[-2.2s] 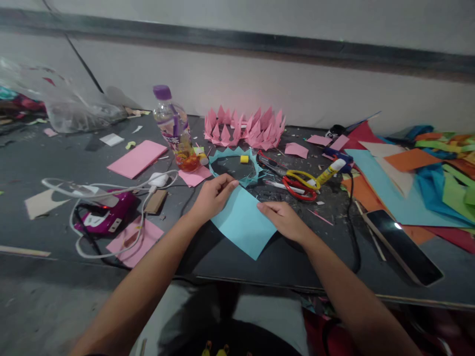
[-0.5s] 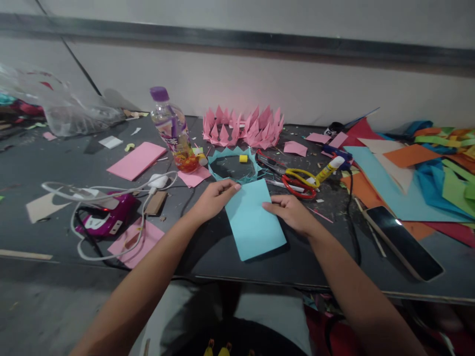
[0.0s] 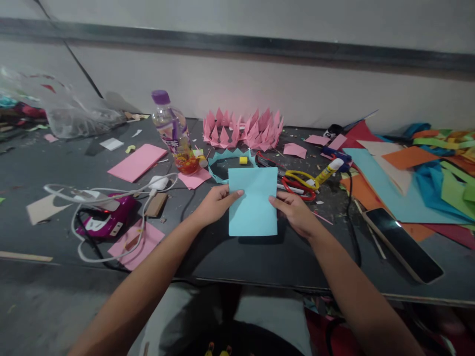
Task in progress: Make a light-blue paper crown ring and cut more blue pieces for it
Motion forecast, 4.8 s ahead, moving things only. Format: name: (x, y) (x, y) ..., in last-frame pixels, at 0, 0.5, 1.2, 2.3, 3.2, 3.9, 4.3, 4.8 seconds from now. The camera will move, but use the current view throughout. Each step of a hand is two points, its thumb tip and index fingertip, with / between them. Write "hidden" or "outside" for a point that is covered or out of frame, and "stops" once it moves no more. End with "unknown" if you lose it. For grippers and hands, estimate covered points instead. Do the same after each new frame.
light-blue paper sheet: (253, 202) (252, 225) (261, 235) (250, 232) (243, 209) (265, 216) (254, 194) (253, 200)
left hand: (244, 194)/(244, 199) (241, 191)/(238, 200) (248, 202)/(240, 212) (243, 191)/(230, 202) (223, 176)/(214, 189) (246, 207)/(244, 204) (236, 187)/(234, 184) (245, 203)/(246, 195)
right hand: (266, 198)/(260, 202) (258, 211)/(258, 220) (268, 195)/(279, 210) (256, 213)/(265, 226) (268, 201)/(265, 207) (283, 184)/(281, 181) (270, 196)/(272, 200) (267, 201)/(263, 197)

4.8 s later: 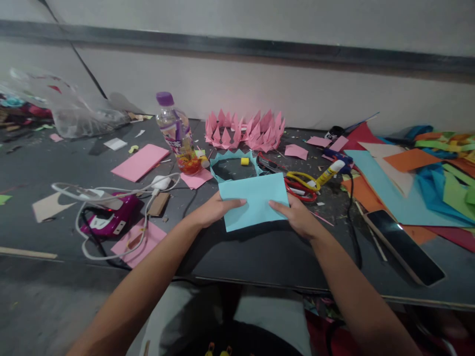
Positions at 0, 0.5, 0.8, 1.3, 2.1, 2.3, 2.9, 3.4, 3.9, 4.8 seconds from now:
light-blue paper sheet: (254, 201) (253, 197) (254, 196) (252, 199) (240, 203) (244, 202) (239, 216) (241, 223) (246, 231) (247, 235)
left hand: (246, 203)/(247, 196) (243, 185)/(247, 176) (235, 179)/(243, 174) (233, 182)/(236, 177) (241, 186)/(234, 184) (240, 187)/(235, 183) (242, 190)/(233, 197) (243, 196)/(243, 201) (247, 204)/(245, 206) (249, 202)/(250, 205)
right hand: (267, 202)/(264, 198) (264, 202)/(261, 196) (266, 200)/(263, 194) (263, 204)/(260, 198) (257, 215)/(246, 196) (260, 209)/(249, 199) (261, 213)/(249, 191) (261, 214)/(250, 189) (259, 209)/(253, 195) (258, 212)/(247, 197)

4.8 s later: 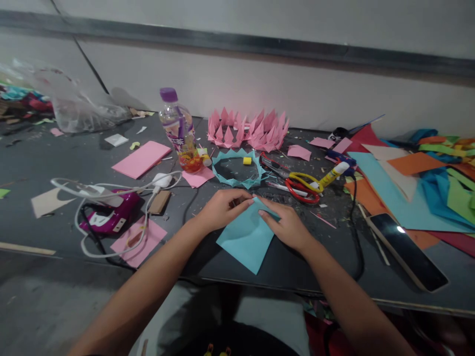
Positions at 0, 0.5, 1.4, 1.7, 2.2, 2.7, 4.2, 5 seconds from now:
light-blue paper sheet: (249, 235) (248, 232) (253, 230) (256, 228) (256, 213) (247, 240) (266, 219) (261, 212)
left hand: (252, 203)/(253, 205) (248, 196)/(247, 196) (253, 213)/(248, 219) (252, 211)/(238, 220) (246, 195)/(237, 208) (252, 198)/(240, 211) (247, 190)/(238, 208) (252, 199)/(248, 207)
right hand: (261, 213)/(250, 197) (263, 209)/(257, 194) (266, 204)/(266, 206) (272, 199)/(268, 204) (274, 195)/(274, 206) (261, 210)/(264, 221) (277, 194)/(279, 198) (277, 193)/(272, 191)

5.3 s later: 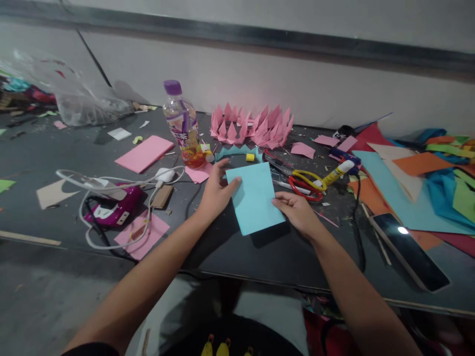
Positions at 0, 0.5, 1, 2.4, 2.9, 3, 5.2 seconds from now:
light-blue paper sheet: (255, 198) (258, 234) (258, 233) (250, 245) stops
clear plastic ruler: hidden (276, 197) (276, 197) (267, 222) (268, 219) (268, 219) (273, 221)
left hand: (238, 178)/(231, 162) (267, 225)/(262, 202) (270, 237)/(261, 202) (261, 270)/(260, 269) (266, 255)/(263, 230) stops
right hand: (270, 201)/(266, 200) (272, 218)/(266, 212) (292, 245)/(286, 237) (285, 228)/(267, 221) (287, 231)/(266, 228) (288, 232)/(267, 228) unknown

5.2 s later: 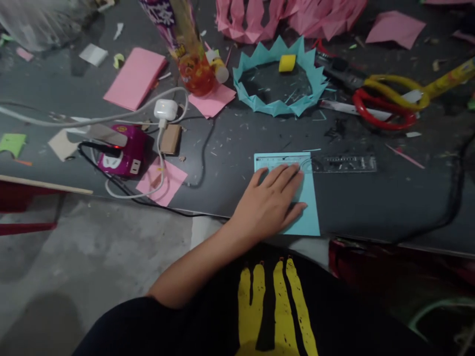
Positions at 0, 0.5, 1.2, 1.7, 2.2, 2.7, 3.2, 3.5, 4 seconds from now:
clear plastic ruler: (315, 163) (315, 163) (303, 159) (303, 160) (304, 158) (310, 160) stops
white marker with red end: (356, 111) (356, 111) (356, 111) (356, 111) (356, 111) (341, 104) (372, 55) (334, 104) (361, 125)
small pinkish marker cap: hidden hidden hidden hidden hidden hidden (351, 59) (317, 100) (292, 120)

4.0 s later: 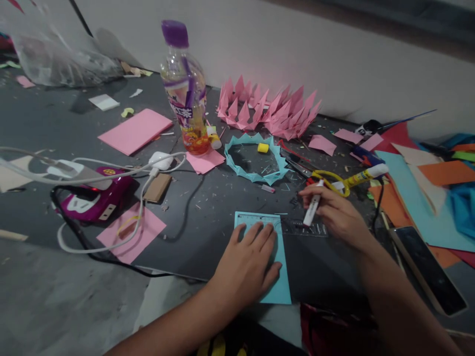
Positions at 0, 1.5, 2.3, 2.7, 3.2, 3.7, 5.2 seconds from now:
white marker with red end: (314, 203) (312, 238) (312, 238) (312, 238) (340, 229) (296, 203) (262, 199)
right hand: (310, 203)/(298, 197) (295, 233)/(305, 227) (296, 234)/(305, 228) (296, 233)/(305, 227) (308, 218)/(302, 212) (276, 204)/(277, 214) (244, 206)/(251, 215)

